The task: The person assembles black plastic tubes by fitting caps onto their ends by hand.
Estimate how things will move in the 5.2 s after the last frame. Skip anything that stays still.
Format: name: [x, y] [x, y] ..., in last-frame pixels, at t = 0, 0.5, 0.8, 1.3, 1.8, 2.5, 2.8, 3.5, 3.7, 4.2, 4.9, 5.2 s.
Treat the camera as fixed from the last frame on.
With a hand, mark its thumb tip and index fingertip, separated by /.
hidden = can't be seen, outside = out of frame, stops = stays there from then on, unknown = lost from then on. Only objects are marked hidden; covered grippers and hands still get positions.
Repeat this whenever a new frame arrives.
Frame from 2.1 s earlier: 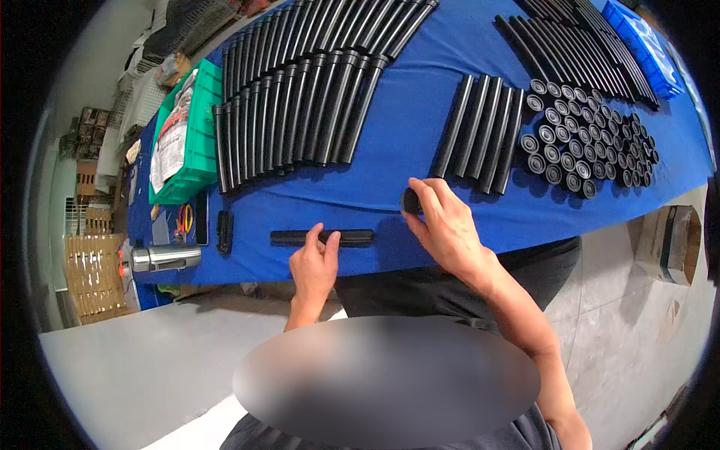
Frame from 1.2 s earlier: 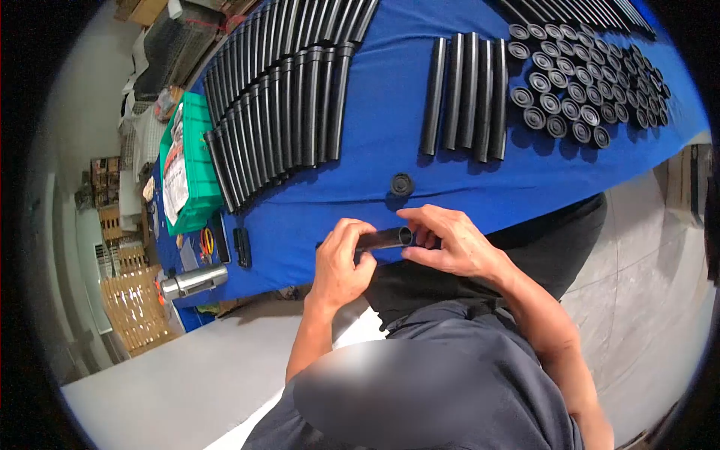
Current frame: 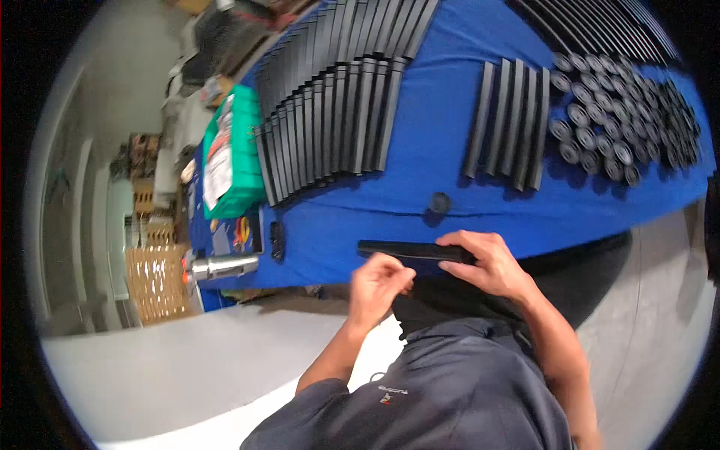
black plastic tube: [414, 251] [435, 253] [435, 251] [434, 249] [436, 247] [432, 249] [431, 247] [397, 243] [405, 245] [418, 246] [436, 244] [433, 246]
left hand: [412, 276]/[403, 269] [427, 265]/[430, 246] [423, 266]/[428, 238] [421, 263]/[421, 241] [418, 263]/[418, 237] [414, 261]/[414, 242] [415, 261]/[418, 239] [379, 242]/[387, 235] [387, 241]/[398, 242] [417, 253]/[416, 230] [424, 258]/[428, 231] [437, 317]/[438, 290]

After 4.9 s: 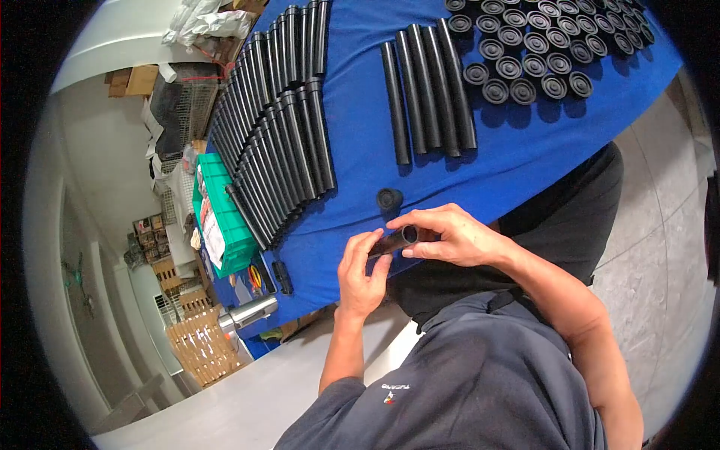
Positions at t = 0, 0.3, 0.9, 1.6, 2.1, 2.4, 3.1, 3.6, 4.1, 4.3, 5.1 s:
black plastic tube: [388, 242] [382, 246] [378, 249] [389, 246] [387, 243] [376, 245] [317, 245] [329, 243] [328, 245] [327, 245] [347, 235]
round black cap: [388, 199] [388, 199] [388, 199] [388, 199] [388, 199] [388, 199] [393, 205] [396, 210] [387, 219] [387, 219] [419, 220]
left hand: [389, 256]/[381, 230] [371, 319]/[358, 295] outside/[319, 444] [386, 257]/[373, 236] [383, 258]/[376, 231] [388, 274]/[379, 263] [339, 238]/[341, 223] [346, 240]/[342, 224] [351, 241]/[347, 226] [351, 240]/[347, 227] [336, 241]/[335, 224]
right hand: [406, 257]/[392, 226] [405, 255]/[396, 227] [406, 254]/[395, 230] [410, 257]/[396, 232] [407, 254]/[398, 227] [406, 258]/[403, 228] [394, 210]/[371, 191] [389, 232]/[380, 202] [378, 239]/[372, 215] [378, 239]/[371, 215] [401, 240]/[400, 213]

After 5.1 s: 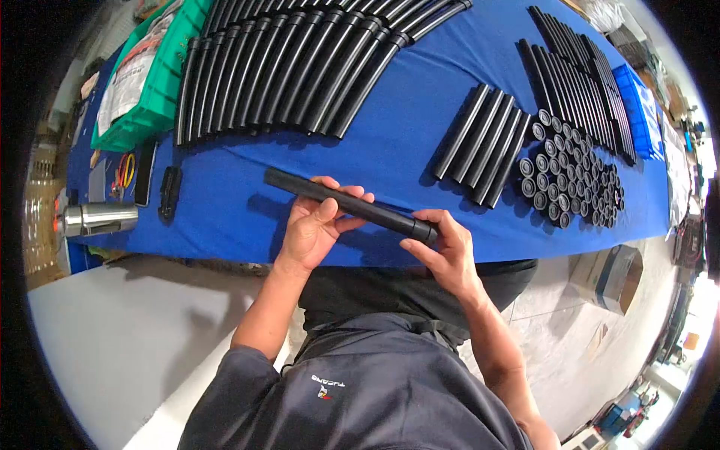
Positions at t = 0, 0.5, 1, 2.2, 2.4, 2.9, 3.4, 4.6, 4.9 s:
black plastic tube: [344, 202] [342, 200] [348, 208] [353, 213] [351, 213] [351, 212] [349, 213] [356, 214] [360, 215]
round black cap: [425, 233] [424, 227] [415, 233] [419, 244] [416, 243] [414, 248] [413, 245] [417, 253] [421, 254]
left hand: [330, 201]/[336, 181] [329, 201]/[332, 180] [330, 211]/[325, 187] [334, 215]/[334, 191] [336, 217]/[332, 192] [339, 215]/[336, 190] stops
right hand: [405, 242]/[417, 217] [399, 233]/[409, 212] [396, 240]/[402, 219] [401, 253]/[408, 227] [398, 252]/[404, 227] [396, 254]/[406, 227] [393, 252]/[405, 226] [394, 255]/[405, 225] [398, 258]/[405, 227]

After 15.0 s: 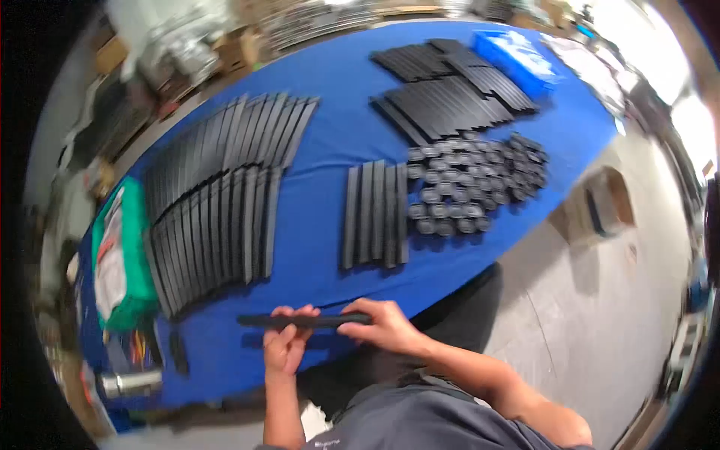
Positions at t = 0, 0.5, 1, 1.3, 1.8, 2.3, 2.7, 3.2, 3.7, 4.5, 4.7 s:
black plastic tube: [302, 322] [301, 353] [172, 268] [128, 206] [138, 187] [141, 189] [138, 189] [138, 201] stops
round black cap: [362, 319] [339, 319] [160, 236] [120, 161] [132, 151] [134, 157] [131, 156] [129, 166] [137, 176] stops
left hand: [291, 328]/[288, 312] [295, 385]/[287, 356] [191, 302]/[189, 300] [134, 199]/[133, 204] [141, 181]/[139, 189] [144, 183]/[140, 189] [141, 181]/[138, 187] [141, 192]/[138, 206] [164, 263]/[155, 270] [165, 270]/[147, 267] [164, 268]/[145, 269]
right hand: [342, 330]/[343, 315] [337, 329]/[336, 314] [285, 302]/[286, 282] [298, 288]/[299, 282] stops

